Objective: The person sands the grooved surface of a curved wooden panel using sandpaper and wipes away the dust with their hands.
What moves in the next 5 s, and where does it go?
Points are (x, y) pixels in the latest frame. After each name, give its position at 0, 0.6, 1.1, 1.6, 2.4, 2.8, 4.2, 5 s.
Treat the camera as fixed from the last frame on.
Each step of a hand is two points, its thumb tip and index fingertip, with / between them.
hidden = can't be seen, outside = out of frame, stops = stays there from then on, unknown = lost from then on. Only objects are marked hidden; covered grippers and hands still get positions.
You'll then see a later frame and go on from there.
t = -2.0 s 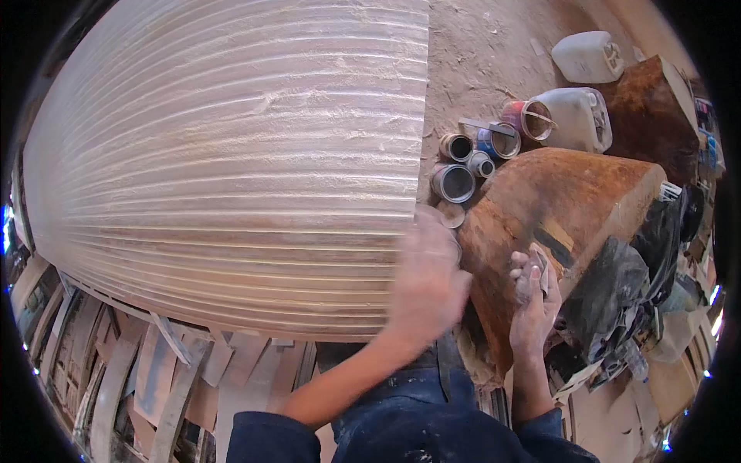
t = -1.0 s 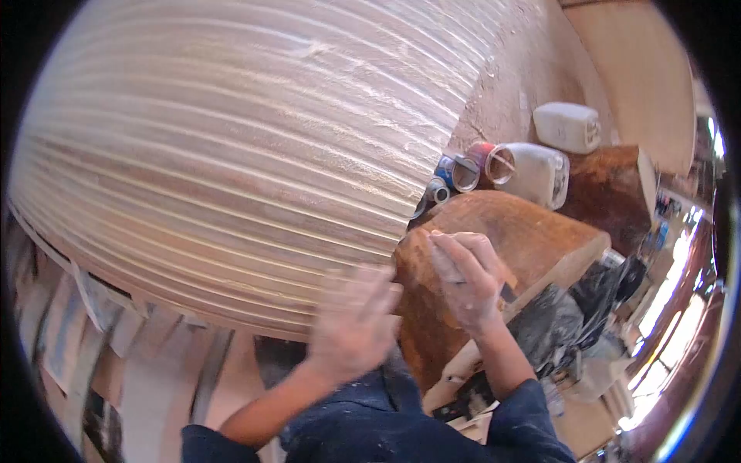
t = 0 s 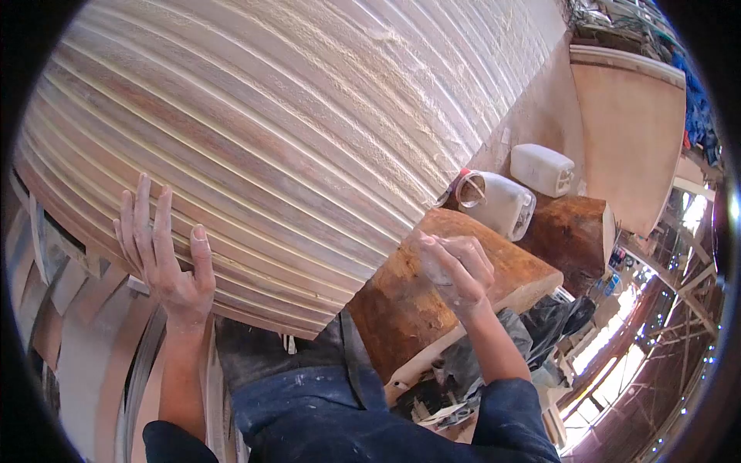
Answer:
folded piece of sandpaper: (432, 262) (440, 262) (426, 253) (425, 250) (487, 272) (459, 275) (136, 67) hidden
right hand: (422, 251)/(426, 235) (430, 254)/(434, 234) (421, 253)/(423, 228) (419, 250)/(417, 223) (476, 259)/(484, 253) (445, 265)/(454, 254) (145, 88)/(118, 45) unknown

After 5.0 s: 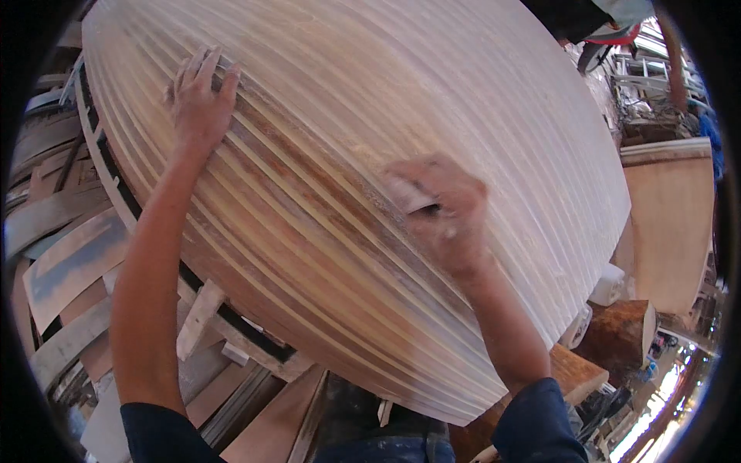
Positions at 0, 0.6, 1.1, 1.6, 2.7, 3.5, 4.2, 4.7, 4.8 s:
folded piece of sandpaper: (409, 194) (554, 277) (493, 272) (453, 265) (464, 279) (463, 269) (442, 257) (456, 267) (444, 257)
left hand: (233, 68)/(215, 46) (481, 324)/(481, 295) (329, 168)/(328, 144) (299, 135)/(292, 114) stops
right hand: (399, 206)/(393, 175) (540, 265)/(546, 255) (484, 271)/(483, 256) (452, 265)/(444, 249) (462, 278)/(457, 258) (450, 264)/(451, 249) (447, 265)/(436, 240) (456, 270)/(449, 247) (448, 264)/(438, 238)

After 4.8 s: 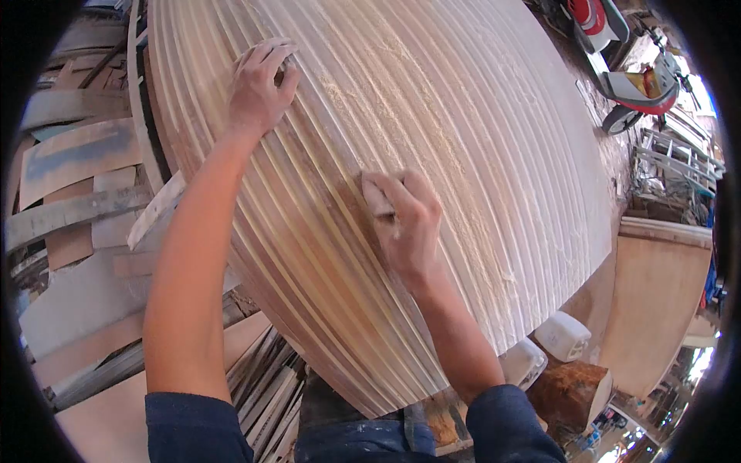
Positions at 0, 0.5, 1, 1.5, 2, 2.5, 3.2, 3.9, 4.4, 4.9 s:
folded piece of sandpaper: (376, 197) (386, 230) (376, 211) (370, 200) (389, 235) (375, 193) (386, 219) (399, 216) (393, 223) (388, 225)
right hand: (381, 210)/(372, 172) (385, 237)/(379, 200) (385, 228)/(378, 193) (379, 215)/(373, 179) (389, 238)/(382, 205) (382, 206)/(378, 182) (385, 221)/(382, 204) (398, 209)/(395, 198) (396, 228)/(382, 192) (393, 231)/(378, 197)

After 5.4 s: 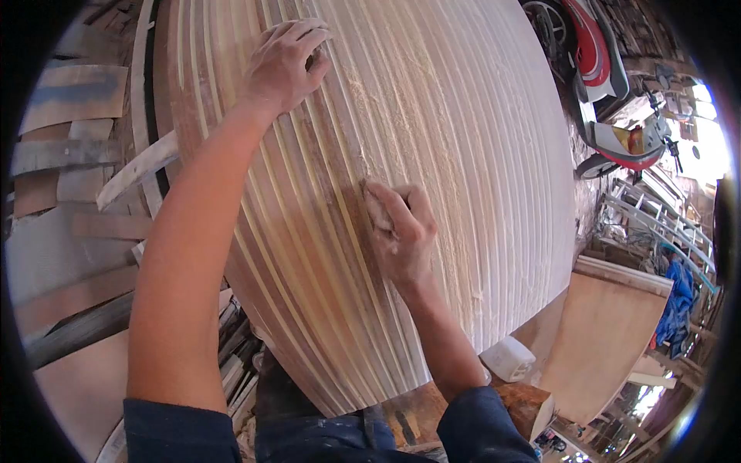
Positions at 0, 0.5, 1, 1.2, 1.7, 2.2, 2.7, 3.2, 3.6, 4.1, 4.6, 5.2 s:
folded piece of sandpaper: (377, 208) (382, 216) (389, 241) (382, 219) (382, 208) (383, 218) (391, 238) (387, 244) (397, 267) (389, 245) (298, 342) (433, 312)
left hand: (319, 53)/(326, 34) (320, 52)/(327, 32) (321, 48)/(328, 28) (322, 53)/(327, 33) (319, 53)/(326, 33) (320, 54)/(327, 33) (319, 46)/(326, 27) (324, 51)/(332, 34) (324, 49)/(333, 33) (326, 51)/(334, 32) (382, 296)/(401, 276) (330, 85)/(341, 66)
right hand: (381, 220)/(375, 183) (382, 228)/(380, 191) (385, 245)/(385, 210) (386, 236)/(381, 195) (386, 222)/(379, 186) (383, 228)/(379, 196) (385, 232)/(385, 202) (383, 243)/(386, 215) (393, 264)/(395, 245) (385, 250)/(387, 223) (275, 351)/(291, 307) (419, 305)/(436, 286)

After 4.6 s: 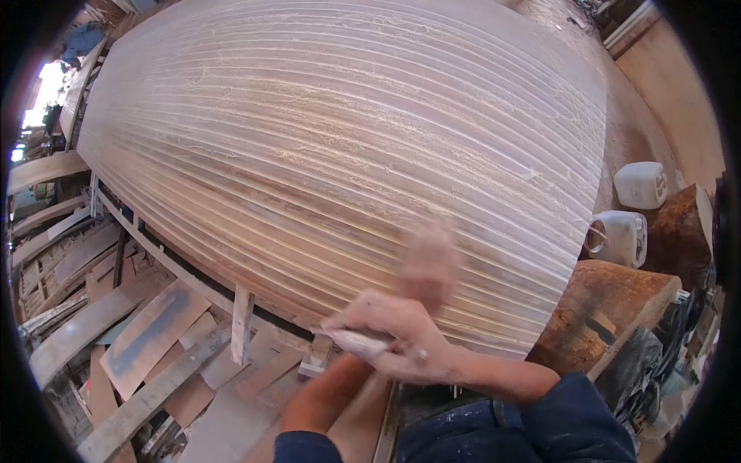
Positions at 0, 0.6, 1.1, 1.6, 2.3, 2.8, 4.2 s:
folded piece of sandpaper: (357, 343) (470, 237) (401, 215) (399, 209) (386, 207) (394, 207) (358, 198)
left hand: (450, 252)/(445, 226) (269, 175)/(262, 158) (239, 165)/(231, 150) (237, 166)/(228, 151) (238, 167)/(229, 151) (237, 166)/(229, 150) (243, 165)/(235, 147)
right hand: (349, 358)/(329, 324) (454, 242)/(452, 216) (400, 214)/(392, 202) (388, 205)/(385, 198) (375, 201)/(373, 196) (382, 204)/(385, 198) (359, 193)/(356, 187)

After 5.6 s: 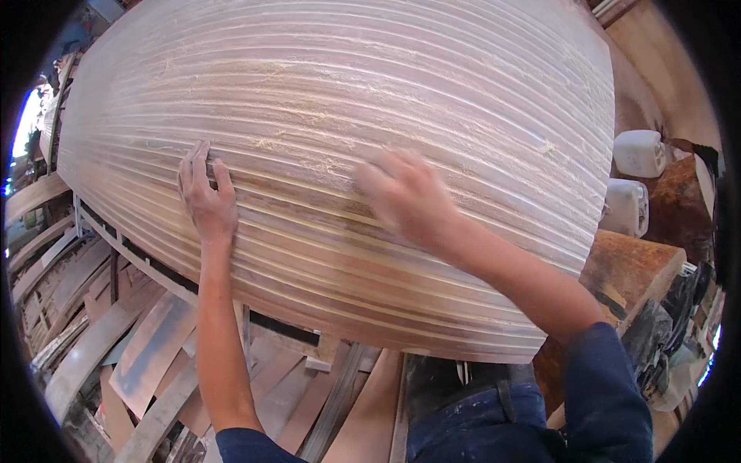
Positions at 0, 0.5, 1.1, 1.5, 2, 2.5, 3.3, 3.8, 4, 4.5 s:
folded piece of sandpaper: hidden hidden (400, 200) (343, 179) (405, 199) (350, 181) (415, 200) (371, 187) (448, 206) (585, 248)
left hand: (215, 160)/(204, 144) (216, 161)/(205, 143) (216, 160)/(205, 142) (215, 160)/(204, 142) (214, 161)/(203, 143) (213, 161)/(202, 144) (215, 161)/(204, 142) (215, 160)/(202, 143) (216, 160)/(205, 142) (363, 195)/(341, 168)
right hand: (368, 189)/(362, 180) (349, 181)/(347, 177) (392, 197)/(398, 192) (348, 179)/(349, 174) (399, 199)/(390, 190) (350, 182)/(338, 175) (402, 193)/(387, 183) (371, 184)/(354, 176) (306, 163)/(303, 160) (572, 248)/(575, 241)

